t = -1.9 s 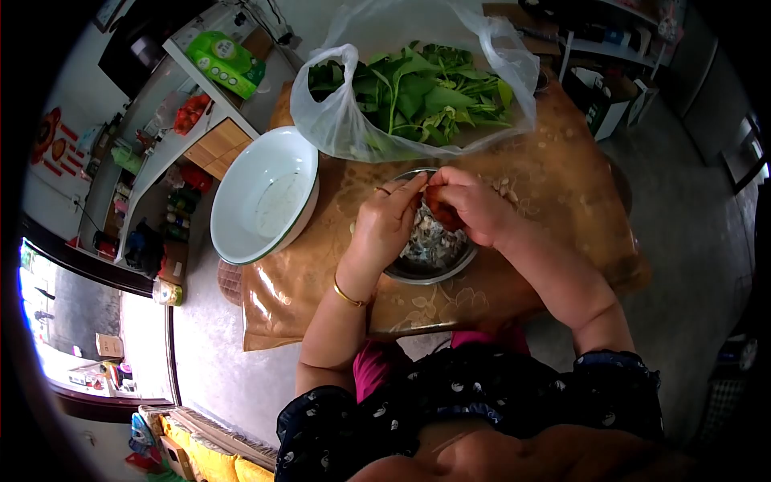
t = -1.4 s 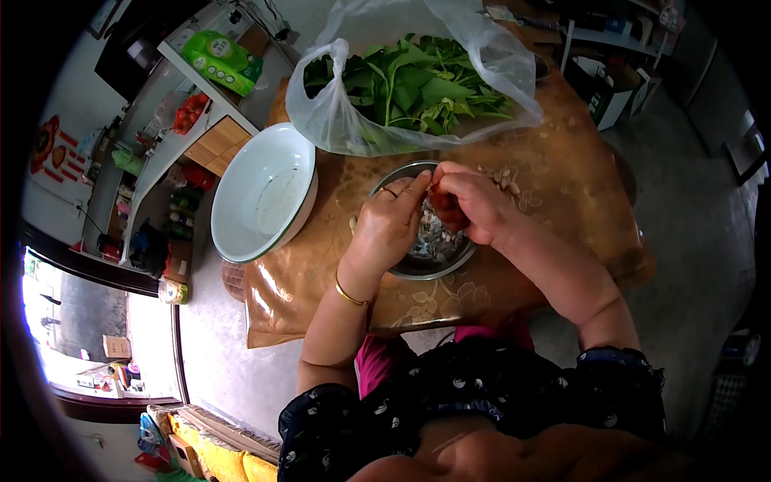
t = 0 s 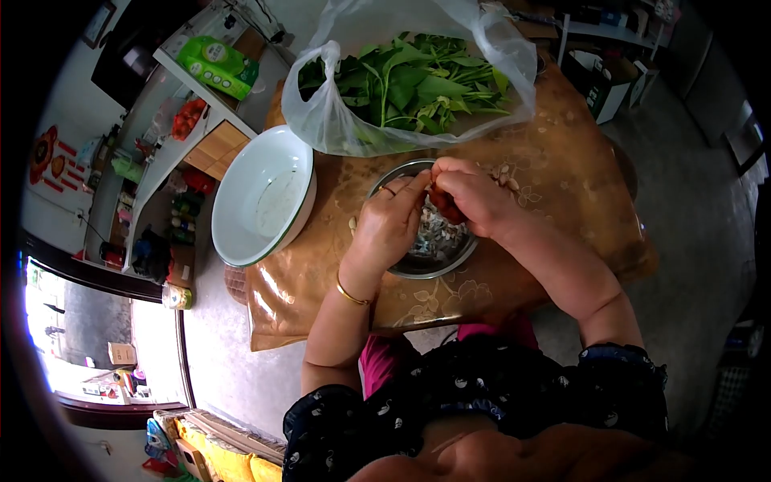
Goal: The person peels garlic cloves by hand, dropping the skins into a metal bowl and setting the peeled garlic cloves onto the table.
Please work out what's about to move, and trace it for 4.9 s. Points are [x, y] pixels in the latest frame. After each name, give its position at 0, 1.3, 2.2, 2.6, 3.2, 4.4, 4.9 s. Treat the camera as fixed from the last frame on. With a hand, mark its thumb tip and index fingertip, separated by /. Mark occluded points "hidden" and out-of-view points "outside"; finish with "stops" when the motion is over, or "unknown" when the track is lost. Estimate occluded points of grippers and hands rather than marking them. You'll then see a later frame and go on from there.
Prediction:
garlic clove: [429, 187] [403, 180] [396, 171] [408, 182] [413, 182] stops
left hand: [416, 197]/[428, 173] [396, 179]/[405, 170] [390, 176]/[398, 165] [395, 183]/[409, 178] [401, 179]/[409, 174] [402, 184]/[414, 173] [405, 187]/[415, 176]
right hand: [437, 181]/[434, 188] [427, 195]/[424, 192] [425, 209]/[428, 202] [425, 186]/[422, 177] [426, 186]/[425, 179] [426, 188]/[425, 181] [428, 193]/[426, 185]

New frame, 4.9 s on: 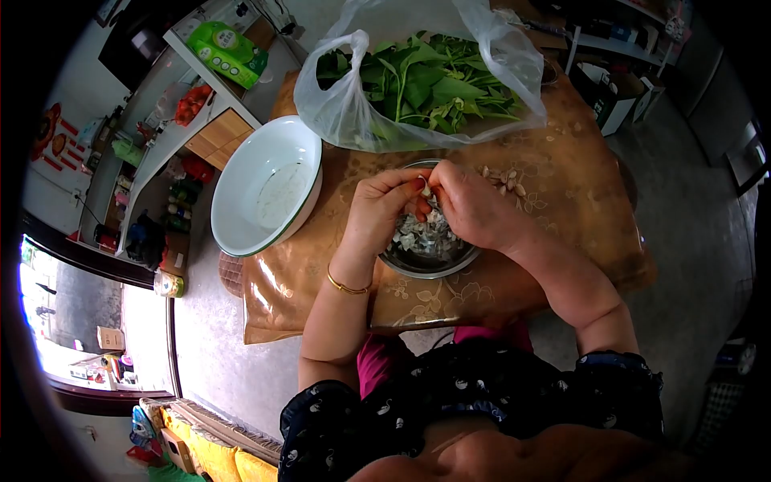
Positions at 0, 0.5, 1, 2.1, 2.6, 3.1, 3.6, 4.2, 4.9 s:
garlic clove: [425, 186] [426, 186] [423, 182] [412, 174] [420, 179] [423, 180] [423, 181] [414, 178] [421, 178]
left hand: [417, 185]/[428, 175] [416, 184]/[428, 174] [423, 194]/[432, 177] [405, 178]/[413, 168] [417, 184]/[423, 175] [419, 185]/[425, 177] [416, 187]/[427, 175] [404, 182]/[418, 170] [414, 182]/[420, 170]
right hand: [440, 193]/[439, 184] [439, 193]/[441, 183] [437, 194]/[441, 185] [441, 191]/[442, 184] [439, 194]/[441, 188] [440, 198]/[445, 191] [442, 183]/[445, 176] [451, 173]/[452, 170] [439, 189]/[445, 182]

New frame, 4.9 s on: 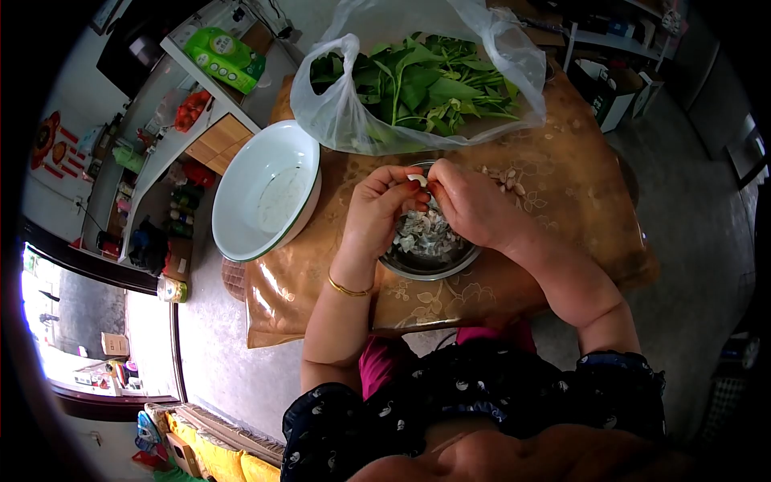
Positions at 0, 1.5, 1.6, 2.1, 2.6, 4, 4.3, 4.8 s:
left hand: [412, 184]/[417, 171] [416, 187]/[422, 180] [419, 191]/[425, 183] [409, 187]/[422, 176] [414, 188]/[423, 169] [408, 184]/[406, 171] [416, 192]/[412, 179] [422, 199]/[415, 187]

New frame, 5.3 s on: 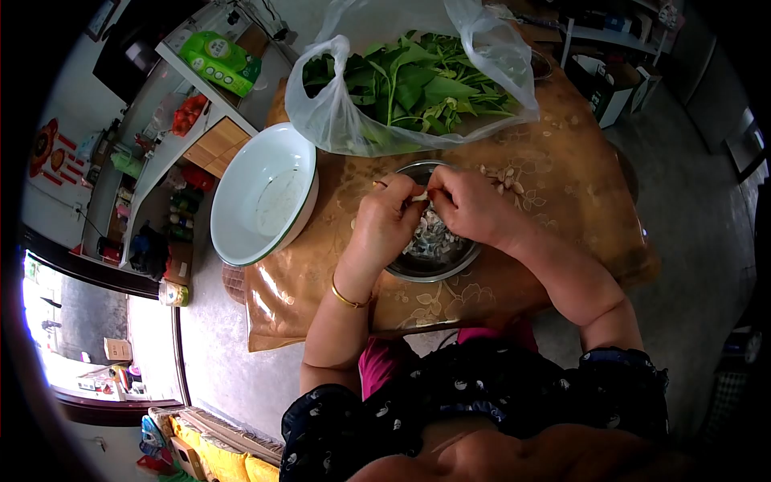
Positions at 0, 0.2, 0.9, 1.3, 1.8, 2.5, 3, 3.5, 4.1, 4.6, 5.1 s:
garlic clove: [419, 196] [423, 197] [417, 184] [406, 176] [394, 171] [415, 181] [422, 185] [418, 182] [422, 184] [424, 179] [421, 177]
left hand: [417, 204]/[418, 191] [418, 204]/[420, 191] [414, 194]/[420, 177] [401, 185]/[409, 172] [385, 174]/[393, 165] [408, 189]/[409, 173] [412, 190]/[415, 178] [409, 188]/[411, 174] [414, 190]/[416, 176] [415, 185]/[420, 171] [416, 188]/[423, 174]
right hand: [433, 195]/[433, 188] [434, 195]/[437, 189] [436, 189]/[435, 192] [435, 190]/[435, 194] [435, 198]/[438, 203] [433, 190]/[428, 188] stops

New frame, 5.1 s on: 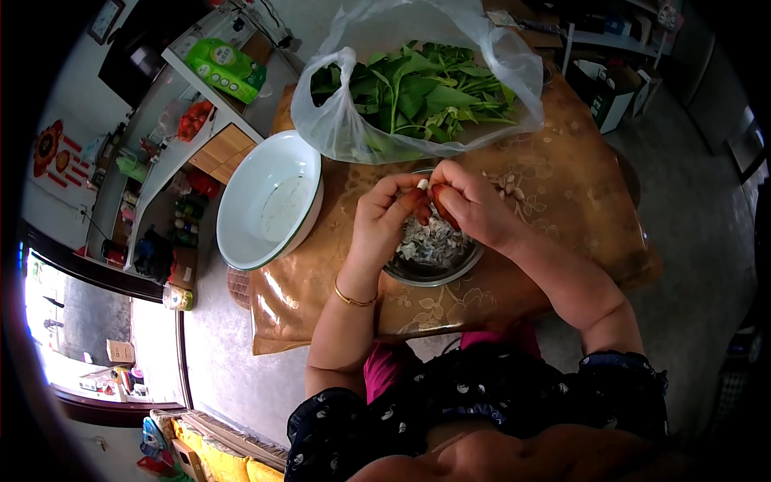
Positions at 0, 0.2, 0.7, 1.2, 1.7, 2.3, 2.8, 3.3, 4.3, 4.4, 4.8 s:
garlic clove: [423, 184] [419, 183] [402, 177] [405, 181] [419, 188] [423, 190] stops
left hand: [417, 194]/[425, 181] [408, 189]/[420, 181] [393, 181]/[407, 174] [394, 184]/[407, 173] [416, 197]/[425, 180] [418, 198]/[427, 175] [415, 199]/[427, 177] [416, 201]/[427, 180] stops
right hand: [441, 191]/[435, 194] [439, 194]/[435, 197] [431, 217]/[431, 217] [436, 205]/[431, 197] [434, 190]/[436, 185] [436, 198]/[438, 195] [433, 201]/[432, 198] [435, 200]/[435, 205] [436, 198]/[433, 199] stops

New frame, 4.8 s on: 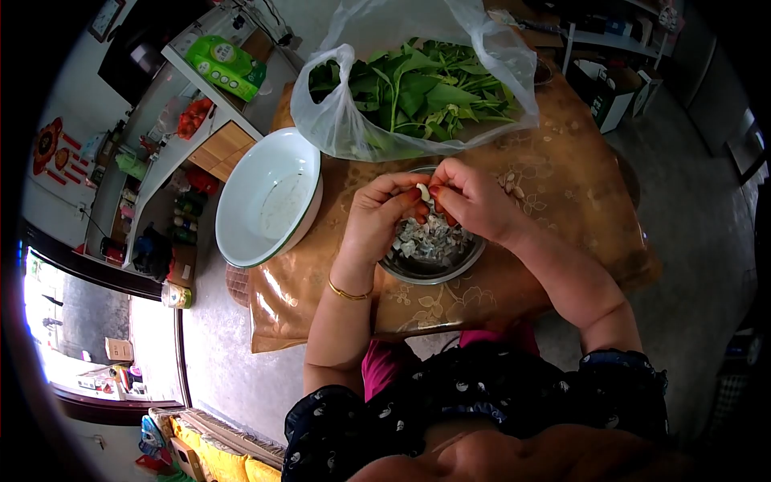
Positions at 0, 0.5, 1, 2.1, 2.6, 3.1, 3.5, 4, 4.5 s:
garlic clove: [424, 190] [424, 191] [415, 185] [411, 178] [423, 183] [426, 189] [426, 187] [425, 186] [415, 184]
left hand: [414, 195]/[422, 178] [414, 194]/[420, 180] [403, 189]/[412, 177] [398, 184]/[410, 173] [419, 194]/[424, 180] [423, 200]/[430, 188] [417, 197]/[426, 184] [412, 195]/[424, 179] [402, 189]/[421, 170]

